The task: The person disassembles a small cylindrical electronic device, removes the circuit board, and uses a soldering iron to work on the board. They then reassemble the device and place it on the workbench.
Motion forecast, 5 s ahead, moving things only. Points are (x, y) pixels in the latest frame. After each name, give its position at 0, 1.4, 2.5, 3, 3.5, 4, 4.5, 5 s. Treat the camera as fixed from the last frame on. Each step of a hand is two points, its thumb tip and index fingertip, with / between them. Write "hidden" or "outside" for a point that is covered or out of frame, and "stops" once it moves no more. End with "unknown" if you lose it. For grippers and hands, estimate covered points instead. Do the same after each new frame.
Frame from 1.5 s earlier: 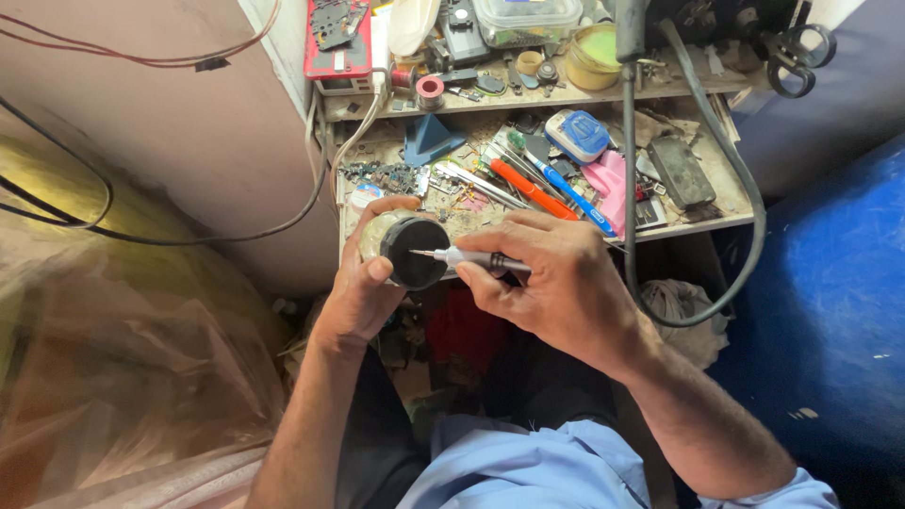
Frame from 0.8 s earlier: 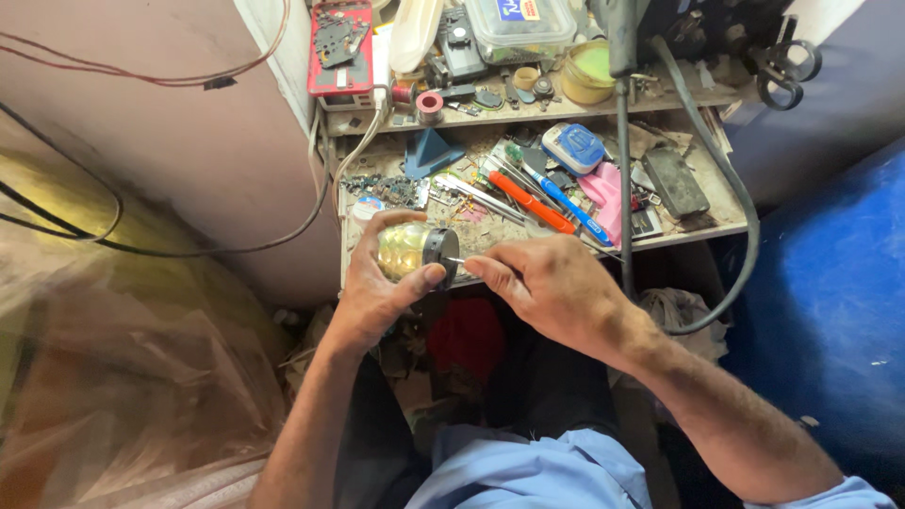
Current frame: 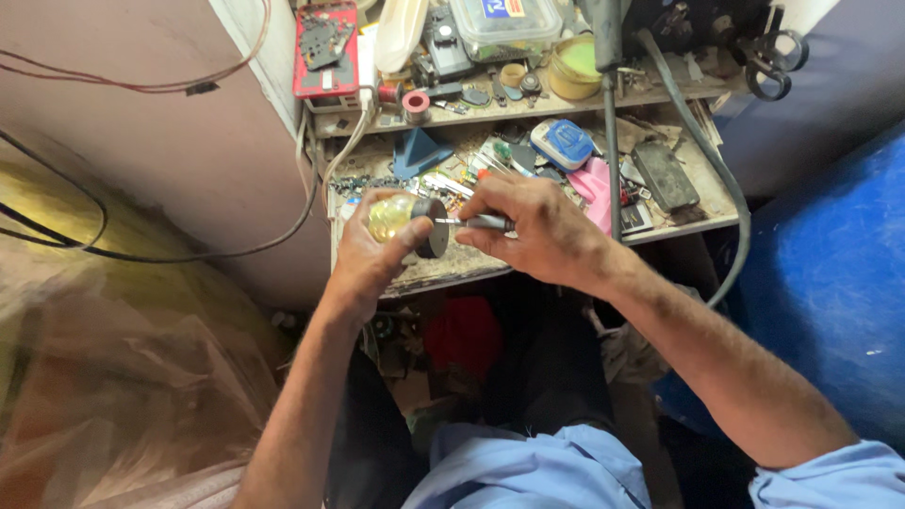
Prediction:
small gray screwdriver: (484, 222) (490, 211) (486, 214) (482, 210) (495, 204) (492, 204) (486, 210) (493, 203)
right hand: (460, 238)/(470, 217) (464, 227)/(462, 200) (472, 206)/(475, 215) (461, 203)/(464, 203) (474, 222)/(478, 204) (469, 223)/(472, 204) (476, 197)/(471, 206) (475, 223)/(476, 200)

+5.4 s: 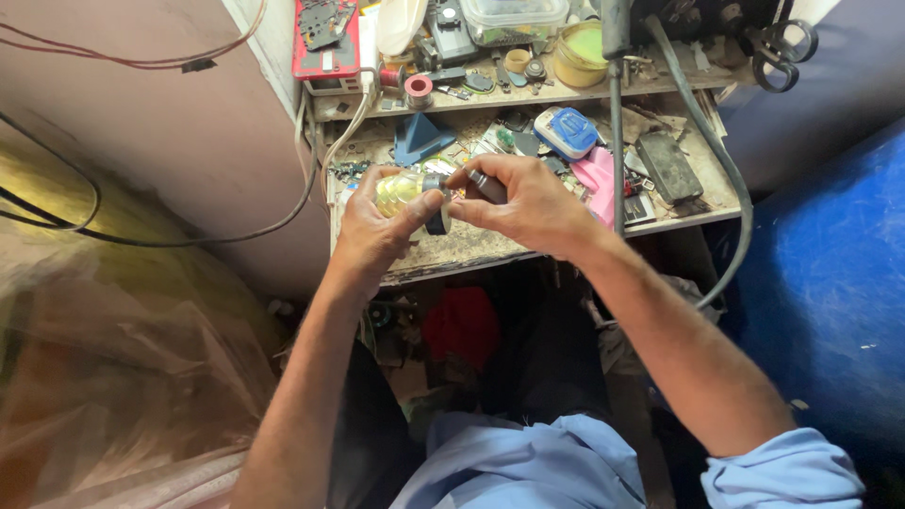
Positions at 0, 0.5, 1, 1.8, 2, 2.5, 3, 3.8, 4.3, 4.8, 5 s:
gold cylindrical electronic device: (406, 194) (413, 196) (414, 208) (411, 212) (418, 222) (427, 212) (437, 229) (445, 226) (441, 217) (430, 222) (423, 235)
round black cap: (438, 205) (444, 208) (442, 219) (442, 223) (446, 228) (458, 217) (460, 217) (468, 213) (475, 192) (493, 173) (484, 206)
small gray screwdriver: (482, 184) (480, 186) (467, 201) (471, 218) (471, 228) (494, 205) (494, 199) (503, 192) (514, 180) (530, 167) (509, 202)
left hand: (438, 194)/(414, 178) (453, 199)/(418, 173) (431, 186)/(434, 193) (431, 186)/(441, 205) (432, 188)/(447, 210) (438, 226)/(434, 185) (422, 192)/(461, 205) (421, 187)/(470, 192) (399, 183)/(457, 211) (382, 193)/(451, 211) (376, 205)/(444, 223)
right hand: (454, 208)/(453, 192) (456, 203)/(464, 204) (465, 209)/(465, 183) (465, 220)/(464, 193) (471, 234)/(467, 202) (482, 211)/(478, 187) (490, 208)/(485, 184) (498, 202)/(495, 180) (511, 190)/(499, 170) (520, 182)/(520, 169) (507, 214)/(511, 190)

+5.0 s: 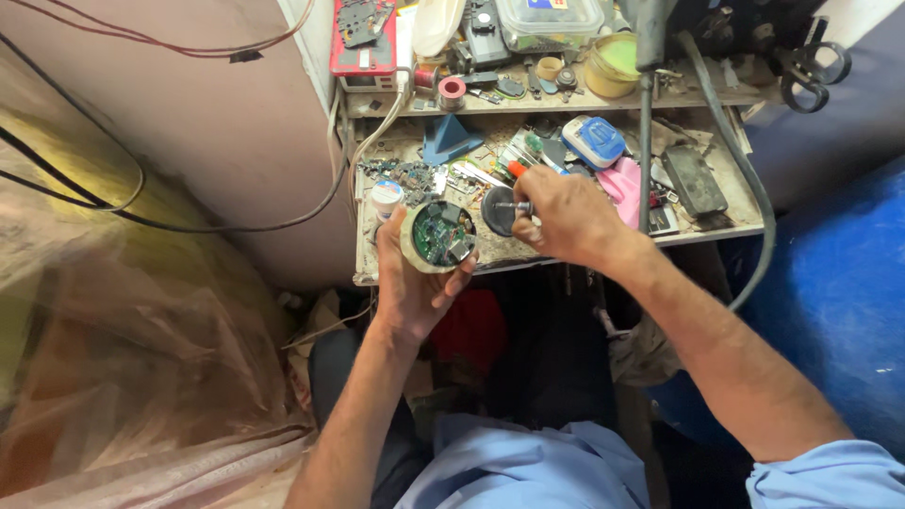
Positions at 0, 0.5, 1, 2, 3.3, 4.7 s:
gold cylindrical electronic device: (438, 236) (422, 267) (423, 275) (477, 341) (479, 233) (478, 257)
small gray screwdriver: (525, 208) (528, 204) (534, 204) (533, 361) (518, 217) (513, 239)
left hand: (394, 204)/(460, 226) (381, 235)/(446, 254) (379, 246)/(445, 271) (433, 350)/(465, 296) (484, 273)/(450, 204) (481, 303)/(448, 237)
right hand: (521, 220)/(527, 197) (523, 217)/(532, 193) (530, 211)/(539, 202) (477, 382)/(505, 322) (499, 261)/(481, 199) (494, 295)/(471, 226)

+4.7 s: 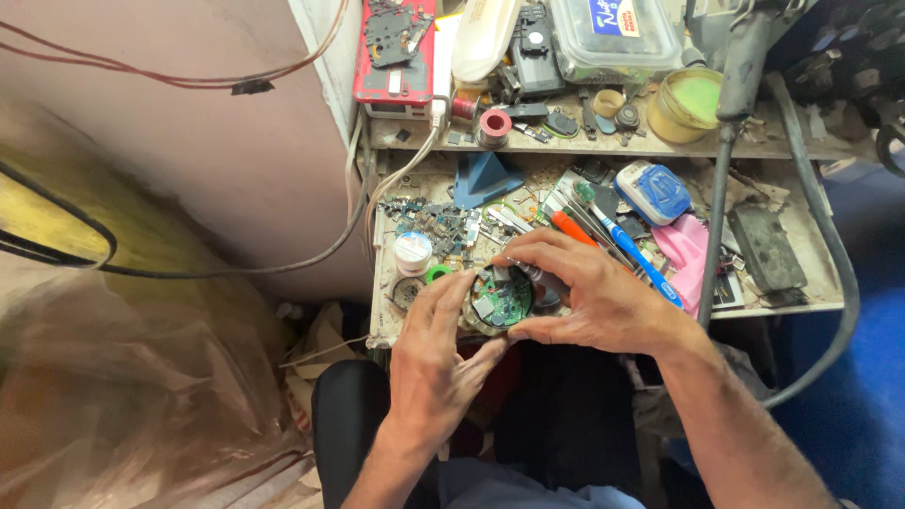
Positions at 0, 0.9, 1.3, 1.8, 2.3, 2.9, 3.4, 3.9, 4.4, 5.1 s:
small gray screwdriver: (540, 281) (536, 282) (537, 283) (597, 303) (576, 304) (553, 305) (553, 299) (578, 285) (562, 306) (570, 294)
left hand: (498, 345)/(468, 273) (498, 352)/(475, 271) (498, 350)/(475, 273) (521, 347)/(476, 253) (525, 342)/(495, 264) (522, 333)/(499, 267) (520, 332)/(495, 263) (496, 332)/(480, 256) (490, 332)/(473, 258) (493, 335)/(479, 254)
right hand: (514, 341)/(494, 263) (511, 348)/(494, 270) (508, 348)/(491, 271) (587, 326)/(581, 285) (568, 321)/(560, 296) (570, 321)/(579, 316) (564, 313)/(566, 302) (563, 309)/(556, 272) (540, 315)/(540, 284) (561, 308)/(554, 282)

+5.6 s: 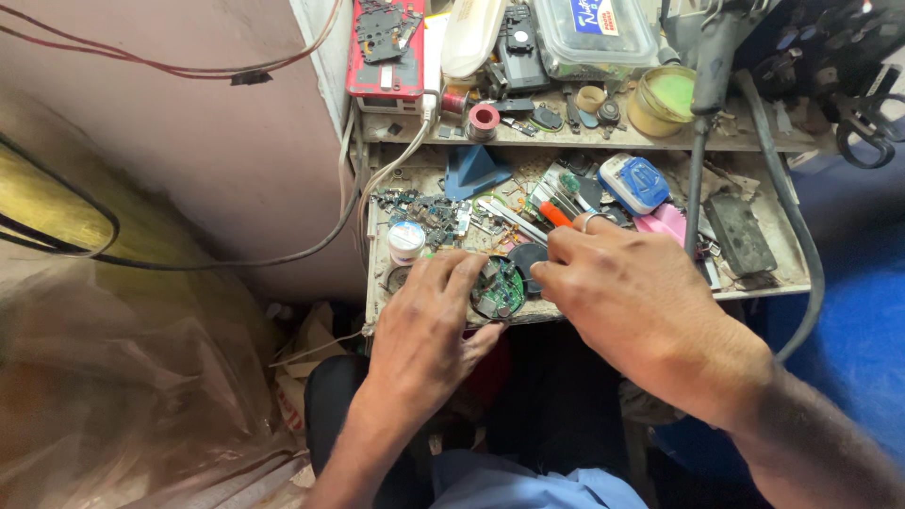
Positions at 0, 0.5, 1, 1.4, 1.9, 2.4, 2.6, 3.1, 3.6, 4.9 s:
small gray screwdriver: (560, 280) (561, 275) (566, 262) (560, 264) (554, 264) (552, 265) (554, 265) (554, 265) (555, 266) (640, 238)
left hand: (494, 331)/(483, 253) (496, 335)/(484, 259) (481, 331)/(484, 252) (488, 332)/(481, 248) (484, 334)/(481, 251) (482, 336)/(482, 252) (485, 337)/(486, 248) (485, 335)/(484, 254) (488, 333)/(465, 228) (509, 356)/(490, 283)
right hand: (565, 292)/(551, 281) (555, 290)/(550, 264) (566, 275)/(540, 252) (561, 275)/(529, 253) (556, 274)/(527, 257) (550, 275)/(523, 260) (547, 276)/(520, 261) (546, 277)/(519, 261) (547, 279)/(524, 260) (627, 247)/(642, 227)

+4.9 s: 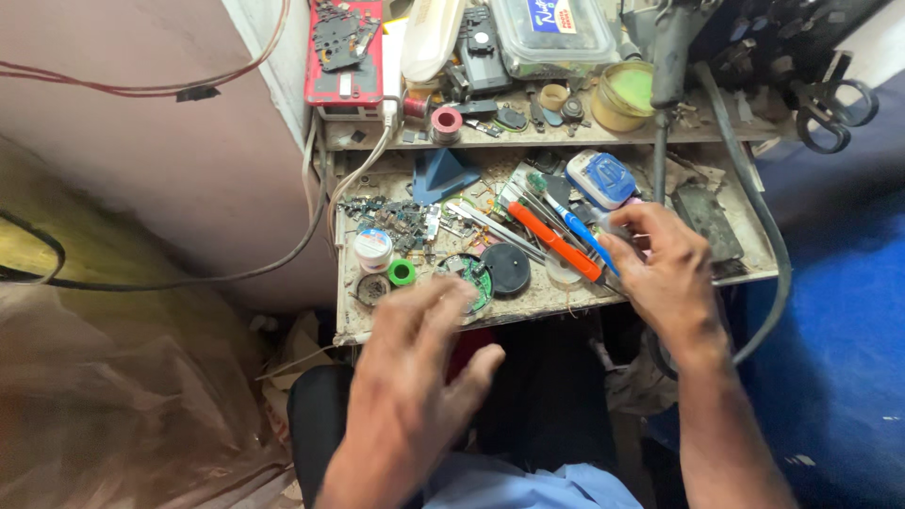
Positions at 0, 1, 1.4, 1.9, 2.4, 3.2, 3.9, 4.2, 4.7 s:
gold cylindrical electronic device: (464, 283) (464, 283) (464, 285) (471, 291) (478, 295) (484, 297) (474, 289) (476, 292) (483, 308)
small gray screwdriver: (617, 230) (599, 224) (591, 220) stops
orange utility knife: (554, 242) (598, 218) (610, 281) (596, 313) (595, 345) (600, 341) (565, 343) (636, 276) (606, 249)
left hand: (491, 356)/(466, 285) (514, 403)/(440, 307) (485, 326)/(422, 238) (500, 320)/(450, 256) (502, 321)/(458, 261) (500, 324)/(465, 263) (493, 319)/(454, 251) (481, 334)/(461, 255) (464, 346)/(471, 274)
right hand: (606, 240)/(619, 220) (621, 243)/(619, 234) (631, 319)/(616, 291) (607, 326)/(599, 300) (590, 346)/(593, 324) (596, 342)/(595, 322) (558, 340)/(556, 317) (647, 291)/(644, 268) (597, 259)/(569, 243)

